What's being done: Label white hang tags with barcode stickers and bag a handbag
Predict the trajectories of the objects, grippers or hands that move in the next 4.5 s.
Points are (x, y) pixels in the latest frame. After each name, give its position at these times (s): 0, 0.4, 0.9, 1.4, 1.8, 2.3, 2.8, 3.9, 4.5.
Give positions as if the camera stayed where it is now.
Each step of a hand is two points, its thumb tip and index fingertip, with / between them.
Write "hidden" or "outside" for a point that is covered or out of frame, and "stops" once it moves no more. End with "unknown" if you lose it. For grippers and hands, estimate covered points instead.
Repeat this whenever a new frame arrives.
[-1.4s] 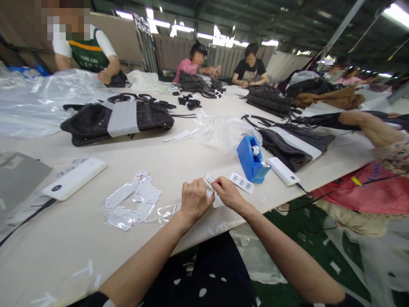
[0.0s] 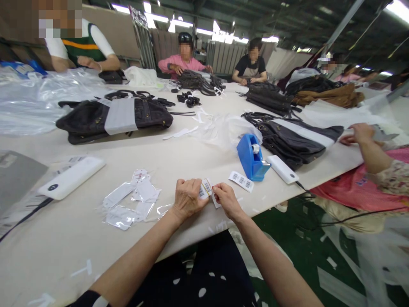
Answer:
white barcode sticker strip: (216, 201) (217, 201) (213, 198) (214, 200) (215, 202) (216, 202) (223, 196) (223, 196) (216, 196)
short barcode sticker strip: (204, 189) (204, 193) (202, 189) (204, 189) (206, 189) (205, 193) (217, 170) hidden hidden
left hand: (205, 194)/(201, 187) (202, 199)/(200, 192) (203, 194)/(200, 186) (208, 197)/(202, 186) (206, 194)/(203, 189) (205, 198)/(201, 192) (218, 184)/(209, 168) (197, 181)/(197, 182) (211, 198)/(213, 188)
right hand: (215, 187)/(213, 193) (220, 185)/(220, 190) (212, 184)/(208, 184) (209, 186)/(209, 191) (212, 184)/(213, 189) (213, 185)/(214, 190) (224, 164)/(225, 169) (230, 148)/(231, 145) (219, 196)/(218, 198)

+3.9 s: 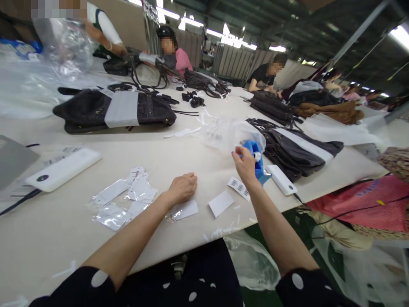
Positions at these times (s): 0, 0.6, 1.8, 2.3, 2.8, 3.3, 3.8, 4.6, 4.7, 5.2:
white barcode sticker strip: (221, 203) (215, 203) (200, 208) (200, 214) (198, 221) (200, 196) (200, 188) stops
single barcode sticker: hidden hidden hidden hidden hidden (219, 206) (208, 223) (196, 220) (194, 216) (201, 216)
left hand: (196, 184)/(196, 185) (210, 205)/(213, 194) (200, 213)/(203, 208) (201, 216)/(203, 218) (201, 214)/(192, 228) (203, 193)/(199, 193) (212, 213)/(208, 226) (199, 218)/(193, 223) (197, 215)/(192, 221) (203, 214)/(198, 221)
right hand: (233, 154)/(234, 150) (219, 204)/(216, 205) (219, 238)/(214, 229) (202, 218)/(198, 209) (205, 215)/(198, 217) (222, 212)/(229, 196) (210, 222)/(216, 208) (218, 205)/(217, 211) (225, 208)/(225, 213) (239, 226)/(239, 236)

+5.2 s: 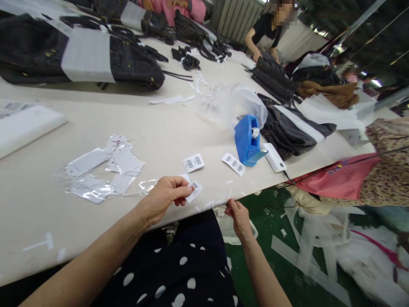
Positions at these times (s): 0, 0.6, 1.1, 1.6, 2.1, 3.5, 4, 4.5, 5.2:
single barcode sticker: (194, 189) (198, 183) (195, 181) (186, 184) (167, 179) (177, 188) (190, 190) (176, 181) (178, 183)
white hang tag in clear sleeve: (181, 178) (181, 178) (181, 178) (181, 178) (181, 178) (181, 178) (181, 178) (172, 184) (173, 184)
left hand: (196, 188)/(190, 194) (193, 185)/(198, 187) (192, 184)/(192, 186) (185, 184)/(186, 186) (163, 178)/(164, 181) (169, 207)/(178, 193) (174, 209)/(175, 189) (161, 198)/(173, 190) (162, 195)/(165, 195)
right hand: (230, 199)/(228, 208) (205, 195)/(204, 194) (201, 203)/(200, 208) (220, 202)/(222, 211) (225, 210)/(225, 211) (186, 201)/(185, 200) (193, 193)/(196, 197) (179, 178)/(184, 181) (182, 180)/(186, 183)

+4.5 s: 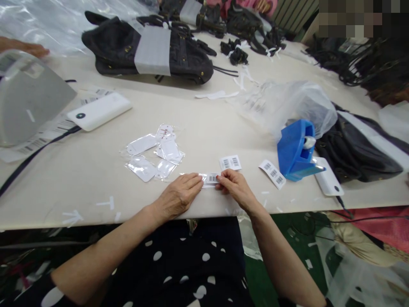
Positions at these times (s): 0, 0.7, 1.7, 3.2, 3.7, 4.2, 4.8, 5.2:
white hang tag in clear sleeve: (208, 180) (208, 180) (208, 180) (207, 180) (211, 181) (207, 180) (204, 180) (197, 181)
left hand: (197, 191)/(208, 186) (198, 189)/(200, 189) (202, 184)/(197, 188) (202, 186)/(208, 182) (198, 185)/(206, 174) (202, 190)/(198, 178) (203, 185)/(203, 176) (188, 187)/(195, 175)
right hand: (217, 176)/(220, 180) (218, 178)/(220, 182) (217, 178)/(218, 183) (215, 185)/(212, 178) (220, 187)/(222, 177) (216, 187)/(217, 178) (210, 189)/(207, 179) (207, 189)/(205, 174)

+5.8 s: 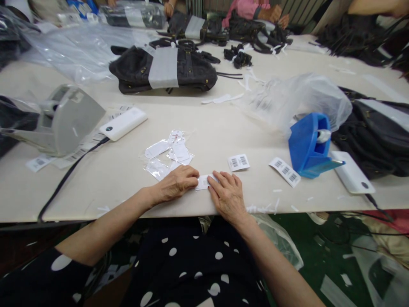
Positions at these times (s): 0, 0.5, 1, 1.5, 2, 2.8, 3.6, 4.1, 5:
single barcode sticker: hidden hidden (204, 184) (202, 187) (201, 190) hidden (236, 164) (257, 141) (257, 141)
white hang tag in clear sleeve: (204, 182) (204, 182) (203, 184) (203, 186) (196, 189) (205, 191) (234, 163) (256, 140) (256, 140)
left hand: (195, 183)/(195, 188) (195, 184)/(197, 188) (202, 190)/(204, 177) (204, 191)/(210, 175) (174, 190)/(176, 177) (192, 191)/(190, 195) (175, 168)/(178, 168) (187, 157)/(179, 141) (182, 153)/(179, 140)
right hand: (211, 188)/(208, 178) (207, 188)/(207, 178) (213, 193)/(210, 178) (211, 198)/(208, 177) (199, 191)/(200, 183) (205, 194)/(207, 192) (244, 168)/(249, 163) (253, 169)/(255, 163) (227, 185)/(224, 181)

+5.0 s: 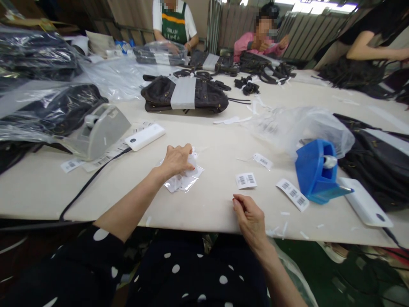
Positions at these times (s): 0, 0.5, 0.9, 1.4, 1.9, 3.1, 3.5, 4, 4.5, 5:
white barcode sticker strip: (246, 180) (246, 180) (246, 180) (246, 180) (246, 180) (246, 180) (246, 180) (243, 181) (235, 198) (239, 201)
white hang tag in clear sleeve: (190, 160) (211, 176) (226, 192) (232, 195) (231, 196) (224, 198) (227, 198) (227, 199) hidden hidden
left hand: (194, 167)/(192, 155) (212, 170)/(206, 170) (222, 193)/(221, 185) (227, 197)/(221, 204) (229, 191)/(227, 196) (215, 195)/(217, 192) (216, 198)/(221, 196) (214, 195)/(223, 193) (237, 202)/(237, 190) (239, 204)/(239, 191)
right hand: (235, 202)/(232, 197) (221, 186)/(221, 183) (236, 192)/(236, 192) (232, 194)/(231, 196) (228, 199)/(226, 196) (234, 196)/(233, 203) (235, 197)/(236, 203) (258, 187)/(253, 181) (251, 205)/(245, 194) (243, 207)/(239, 198)

